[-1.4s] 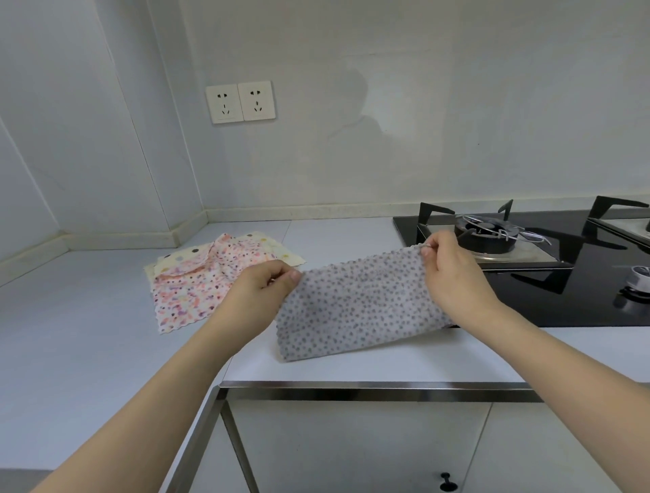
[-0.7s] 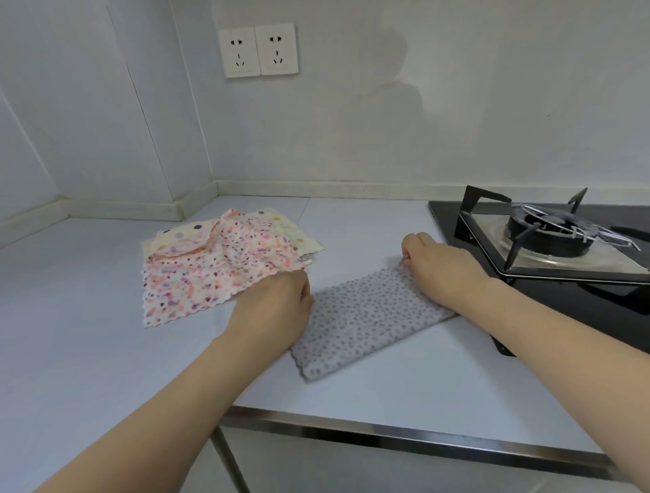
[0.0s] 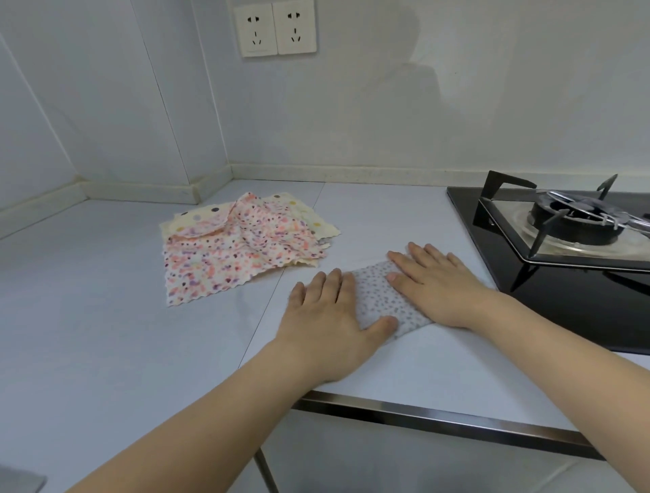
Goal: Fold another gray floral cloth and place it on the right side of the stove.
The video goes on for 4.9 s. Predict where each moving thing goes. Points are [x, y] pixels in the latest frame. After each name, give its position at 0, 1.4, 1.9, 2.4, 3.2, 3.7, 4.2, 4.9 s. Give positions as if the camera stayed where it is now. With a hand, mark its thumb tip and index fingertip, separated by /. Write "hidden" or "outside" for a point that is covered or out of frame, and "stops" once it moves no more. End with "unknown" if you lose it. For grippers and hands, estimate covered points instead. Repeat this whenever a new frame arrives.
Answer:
gray floral cloth: [374, 300] [373, 335] [377, 307] [386, 300] [391, 291] [389, 297] [402, 290] [412, 286]
left hand: [389, 316]/[349, 268] [281, 412]/[313, 365] [344, 270]/[330, 281] [360, 269]/[348, 273] [396, 338]/[375, 325] [386, 325]/[384, 301] [377, 265]/[356, 262] [385, 235]/[379, 255]
right hand: [391, 273]/[389, 247] [370, 387]/[375, 396] [421, 276]/[422, 295] [430, 276]/[427, 283] [429, 282]/[423, 286] [435, 278]/[443, 279] [432, 275]/[440, 278] [448, 259]/[469, 220]

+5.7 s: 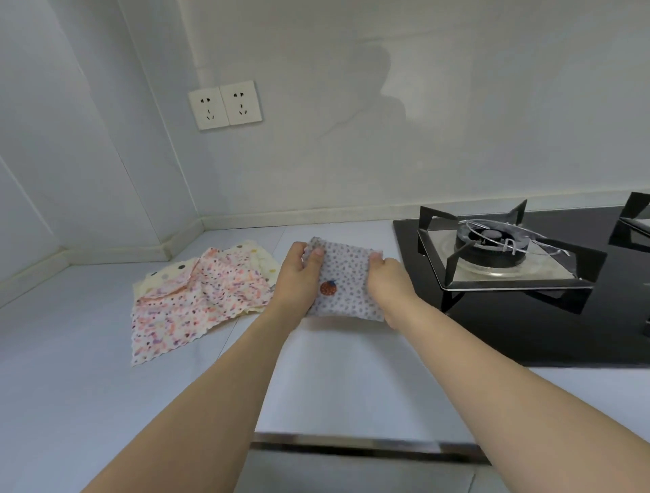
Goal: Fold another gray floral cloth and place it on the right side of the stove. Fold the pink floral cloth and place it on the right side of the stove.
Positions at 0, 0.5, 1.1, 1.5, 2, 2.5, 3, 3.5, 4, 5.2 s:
gray floral cloth: [344, 281] [382, 133] outside outside outside outside outside outside outside hidden
left hand: [318, 246]/[316, 260] [346, 125]/[347, 142] [604, 21]/[595, 54] outside outside outside outside outside outside [622, 118]/[596, 120]
right hand: [379, 246]/[371, 265] [417, 112]/[413, 140] outside outside outside outside outside outside outside outside

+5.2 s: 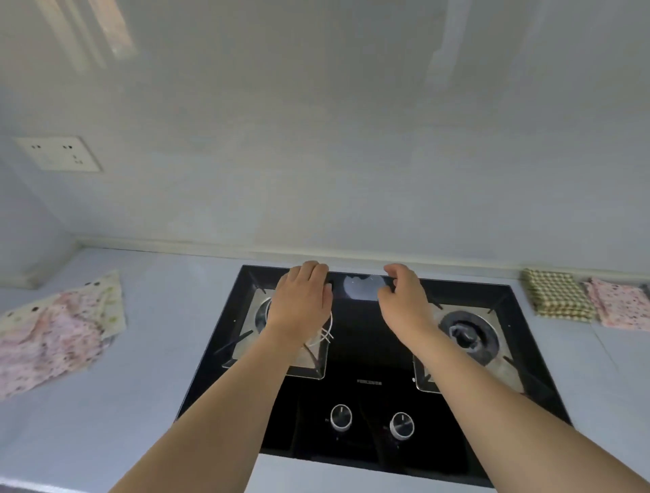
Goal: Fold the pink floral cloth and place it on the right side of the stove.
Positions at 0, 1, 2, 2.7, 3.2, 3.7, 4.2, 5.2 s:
pink floral cloth: [46, 346] [46, 346] [70, 318] [80, 333] [65, 400] [125, 377] [129, 404] [133, 392]
left hand: [327, 282]/[324, 268] [41, 332]/[56, 322] [30, 371]/[40, 369] outside outside outside [6, 459]/[7, 462] [22, 434]/[36, 432]
right hand: [382, 284]/[384, 263] [94, 307]/[96, 295] [62, 369]/[69, 360] [43, 374]/[48, 375] outside [100, 371]/[91, 369] [136, 433]/[123, 437] [114, 448]/[108, 451]

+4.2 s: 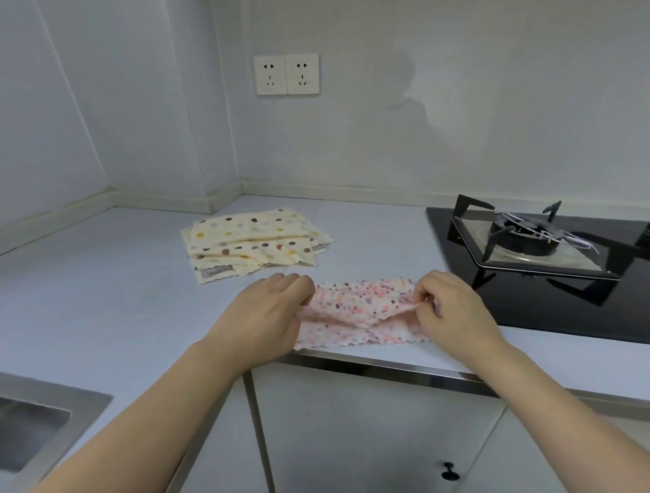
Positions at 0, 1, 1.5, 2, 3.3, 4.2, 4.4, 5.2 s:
pink floral cloth: [359, 313] [358, 304] [351, 301] [355, 299] [348, 292] [350, 298] [351, 297] [353, 279]
left hand: [286, 313]/[300, 309] [293, 293]/[306, 295] [283, 289]/[301, 296] [296, 295]/[304, 298] [278, 273]/[293, 277] [277, 285]/[293, 292] [278, 285]/[294, 292] [274, 238]/[293, 244]
right hand: [429, 308]/[421, 309] [411, 321]/[404, 324] [398, 325]/[396, 300] [419, 302]/[404, 304] [415, 299]/[406, 295] [409, 302]/[406, 299] [412, 296]/[414, 303] [442, 245]/[431, 246]

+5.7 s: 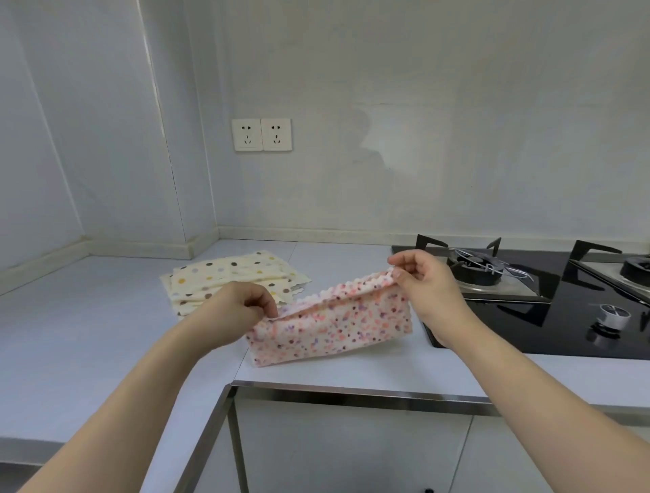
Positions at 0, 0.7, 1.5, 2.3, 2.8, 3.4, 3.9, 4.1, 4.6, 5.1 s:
pink floral cloth: [333, 320] [352, 314] [356, 304] [342, 302] [352, 315] [353, 325] [352, 320] [353, 321] [351, 314] [350, 321]
left hand: [254, 313]/[274, 320] [296, 315]/[298, 305] [287, 284]/[282, 299] [271, 266]/[273, 282] [294, 273]/[280, 294] [306, 291]/[297, 302] [296, 288]/[286, 304] [295, 290]/[282, 308] [295, 288]/[288, 299] [292, 290]/[279, 312]
right hand: [397, 269]/[389, 261] [417, 258]/[402, 259] [422, 256]/[401, 263] [376, 262]/[391, 274] [390, 265]/[402, 277] [406, 293]/[413, 298] [405, 281]/[410, 286] [406, 277]/[409, 283] [410, 273]/[402, 269] [404, 273]/[404, 283]

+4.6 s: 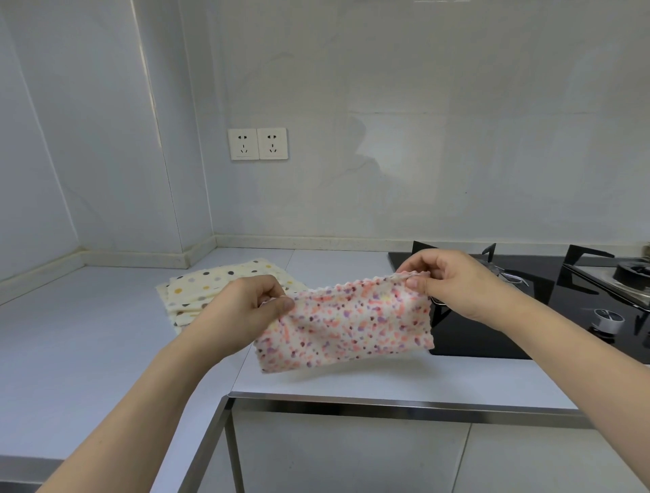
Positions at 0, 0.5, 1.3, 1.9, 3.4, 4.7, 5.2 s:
pink floral cloth: [347, 323] [346, 330] [349, 335] [333, 283] [334, 334] [351, 340] [362, 338]
left hand: [291, 298]/[284, 309] [288, 300]/[275, 322] [277, 318]/[278, 319] [278, 303]/[277, 310] [259, 335]/[287, 331] [331, 304]/[323, 314] [359, 329]/[354, 324]
right hand: [405, 281]/[397, 278] [400, 282]/[399, 292] [400, 288]/[398, 290] [387, 274]/[379, 275] [279, 412]/[289, 372] [380, 317]/[385, 323] [378, 317]/[383, 320]

